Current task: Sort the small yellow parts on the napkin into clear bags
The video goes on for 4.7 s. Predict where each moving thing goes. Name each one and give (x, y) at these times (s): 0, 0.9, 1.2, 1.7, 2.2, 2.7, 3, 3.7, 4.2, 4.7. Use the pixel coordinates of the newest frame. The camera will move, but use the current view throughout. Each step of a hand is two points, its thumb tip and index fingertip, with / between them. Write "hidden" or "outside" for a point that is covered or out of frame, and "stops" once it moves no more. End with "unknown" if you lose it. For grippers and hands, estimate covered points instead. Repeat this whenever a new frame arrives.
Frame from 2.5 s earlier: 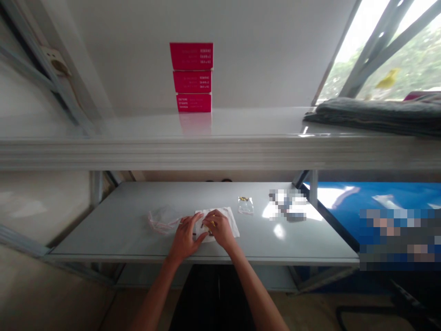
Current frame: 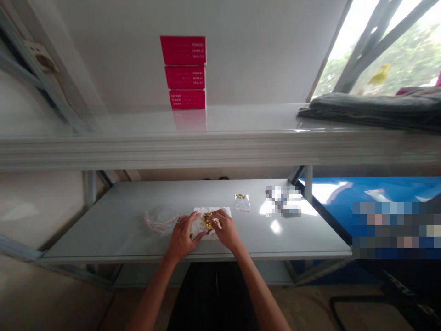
small clear zip bag: (197, 225) (197, 226) (197, 225) (198, 226) (201, 226) (211, 235) (212, 237) (208, 240) stops
left hand: (204, 232)/(199, 213) (203, 231)/(198, 213) (202, 230)/(197, 212) (204, 232)/(198, 213) (202, 232)/(197, 214) (203, 220)/(204, 230) (206, 225)/(206, 230) stops
right hand: (211, 221)/(207, 221) (207, 219)/(203, 220) (213, 232)/(210, 234) (205, 221)/(204, 221) (209, 219)/(208, 228) (212, 221)/(214, 227) (213, 223)/(214, 224) (209, 227)/(207, 231) (211, 225)/(210, 230) (212, 224)/(209, 232)

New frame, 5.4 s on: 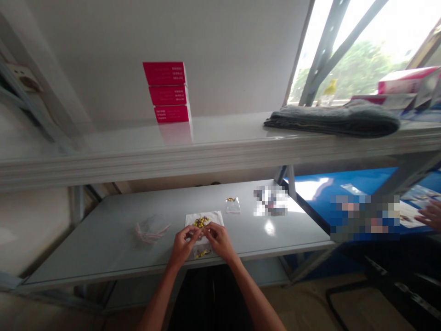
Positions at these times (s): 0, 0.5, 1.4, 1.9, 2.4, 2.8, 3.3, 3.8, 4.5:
small clear zip bag: (202, 244) (201, 243) (234, 208) stops
small clear zip bag: hidden hidden hidden hidden (155, 228) (166, 227) (174, 231) (177, 233) (185, 239)
left hand: (200, 230)/(200, 232) (199, 229)/(199, 233) (191, 225)/(197, 226) (163, 229)/(162, 219) (154, 227)/(157, 222) (171, 225)/(168, 221) (183, 231)/(179, 221) (180, 230)/(180, 226) (185, 237)/(186, 241)
right hand: (203, 229)/(202, 235) (204, 229)/(207, 237) (238, 203)/(243, 202) (246, 212)/(248, 207) (245, 212)/(245, 208) (202, 224)/(199, 220) (203, 230)/(200, 228) (195, 232)/(189, 229) (193, 233)/(187, 234)

